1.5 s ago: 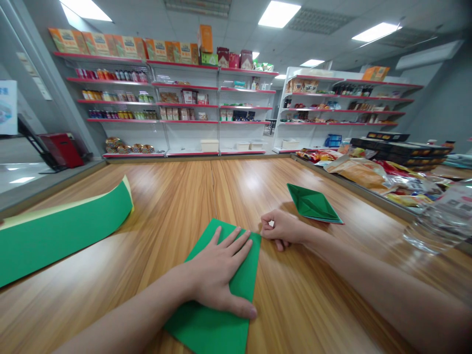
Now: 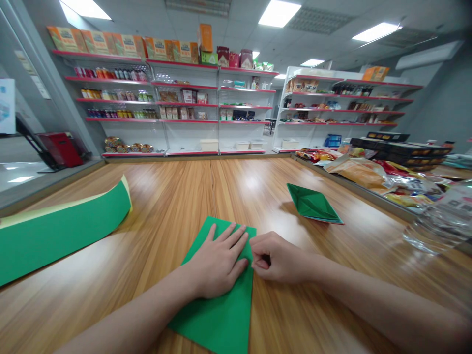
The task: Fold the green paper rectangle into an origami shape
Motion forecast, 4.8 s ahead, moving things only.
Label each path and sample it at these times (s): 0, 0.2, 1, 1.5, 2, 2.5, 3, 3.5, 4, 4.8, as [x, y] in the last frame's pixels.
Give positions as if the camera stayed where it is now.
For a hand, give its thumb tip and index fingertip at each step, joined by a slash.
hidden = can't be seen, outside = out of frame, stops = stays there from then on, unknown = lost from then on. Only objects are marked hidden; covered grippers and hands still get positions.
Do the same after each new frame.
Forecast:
folded green paper rectangle: [220, 281] [220, 280] [212, 274] stops
left hand: [250, 262]/[253, 236] [250, 262]/[254, 236] [240, 248]/[237, 227] [239, 247]/[238, 227] unknown
right hand: [261, 265]/[270, 266] [261, 269]/[270, 271] [255, 262]/[263, 264] [256, 270]/[263, 271] [253, 268]/[261, 268] [257, 282]/[264, 282] [253, 275]/[262, 274] [259, 286]/[266, 287] [259, 300]/[265, 302] [253, 268]/[261, 270]

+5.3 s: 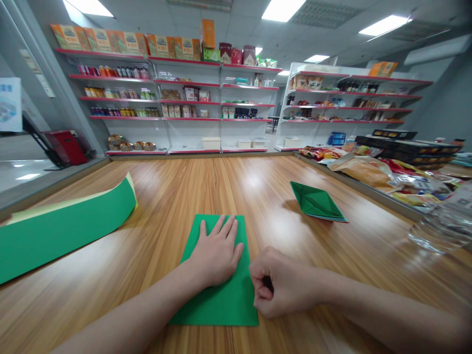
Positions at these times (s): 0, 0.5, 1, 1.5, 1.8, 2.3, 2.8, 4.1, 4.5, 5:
folded green paper rectangle: [217, 269] [217, 270] [217, 270] [217, 269] [215, 268] [215, 267] [210, 261] [211, 261] [213, 266] [216, 270]
left hand: [243, 244]/[239, 222] [243, 245]/[240, 223] [243, 245]/[239, 222] [243, 244]/[239, 222] [242, 243]/[238, 221] [241, 243]/[237, 220] [235, 236]/[230, 216] [237, 239]/[233, 218] [241, 244]/[237, 222] [244, 248]/[240, 225]
right hand: [265, 302]/[270, 301] [258, 290]/[265, 288] [263, 325]/[276, 316] [266, 314]/[278, 314] [258, 282]/[269, 281] [266, 306]/[277, 310] [257, 293]/[267, 289] [258, 301]/[270, 301] [256, 310]/[269, 305] [258, 305]/[270, 302]

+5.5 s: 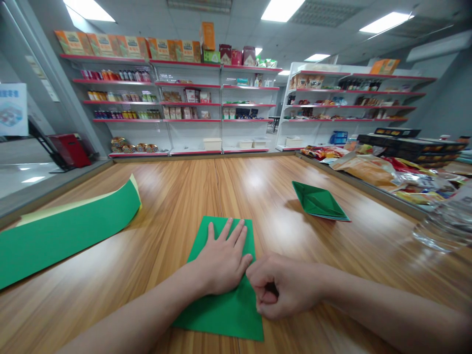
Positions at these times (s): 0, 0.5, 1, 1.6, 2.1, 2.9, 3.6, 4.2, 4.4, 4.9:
right hand: [265, 306]/[276, 303] [263, 288]/[275, 281] [262, 277]/[273, 270] [261, 271]/[268, 263] [258, 241]/[266, 238] [257, 230]/[264, 233] [260, 249]/[268, 250] [264, 262]/[272, 262] [267, 286]/[275, 283] [261, 285]/[267, 280]

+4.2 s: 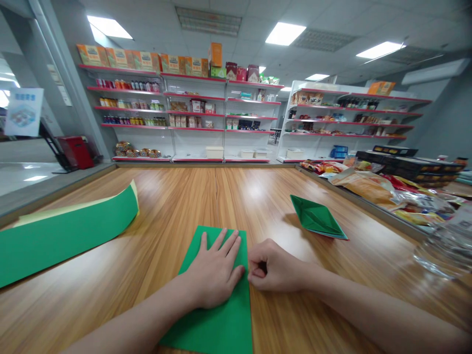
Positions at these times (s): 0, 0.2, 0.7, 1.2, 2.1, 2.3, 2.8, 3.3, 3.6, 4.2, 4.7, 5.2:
folded green paper rectangle: [215, 287] [213, 289] [213, 288] [212, 289] [213, 296] [211, 299] [211, 300] [209, 300] [205, 295] [208, 295] stops
right hand: [257, 279]/[266, 279] [258, 306]/[267, 304] [253, 304]/[259, 299] [252, 296]/[261, 291] [258, 283]/[265, 279] [261, 272]/[266, 267] [258, 298]/[259, 288] [260, 273]/[259, 267] [264, 252]/[264, 250] [258, 245]/[264, 247] [260, 248]/[263, 254] [258, 258]/[262, 263]

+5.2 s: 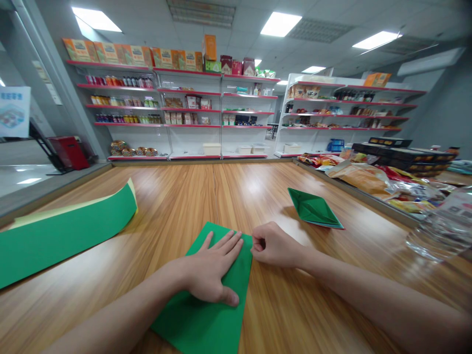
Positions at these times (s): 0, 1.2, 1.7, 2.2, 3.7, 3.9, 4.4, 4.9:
folded green paper rectangle: [211, 285] [208, 270] [208, 269] [209, 254] [191, 247] [186, 244] [232, 217] [231, 239]
left hand: [239, 308]/[245, 240] [238, 259]/[232, 227] [238, 258]/[231, 227] [237, 247]/[237, 226] [221, 235]/[212, 226] [216, 228]/[214, 234] [216, 195]/[213, 198] [209, 197]/[208, 193]
right hand: [258, 249]/[262, 253] [255, 279]/[261, 282] [260, 307]/[269, 309] [251, 235]/[252, 237] [252, 245]/[248, 256] [244, 239]/[246, 250] [253, 227]/[248, 233] [250, 240]/[256, 251]

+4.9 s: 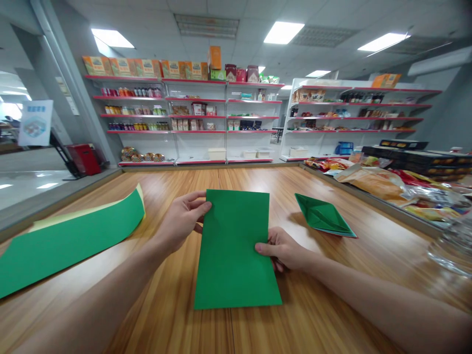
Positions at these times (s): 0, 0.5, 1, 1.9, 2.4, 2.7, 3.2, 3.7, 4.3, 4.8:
folded green paper rectangle: [237, 247] [236, 253] [240, 244] [245, 275] [248, 290] [253, 291] [249, 295] [250, 295] [247, 297] [246, 299]
left hand: [215, 203]/[213, 199] [210, 196]/[206, 198] [225, 223]/[229, 225] [253, 264]/[238, 234] [269, 309]/[275, 256] unknown
right hand: [256, 249]/[263, 260] [257, 250]/[267, 264] [254, 233]/[247, 226] [264, 263]/[244, 229] [254, 319]/[226, 272] [253, 276]/[255, 285] [250, 268]/[252, 276] [252, 278]/[256, 287] [251, 283]/[268, 294] [252, 291]/[276, 302]

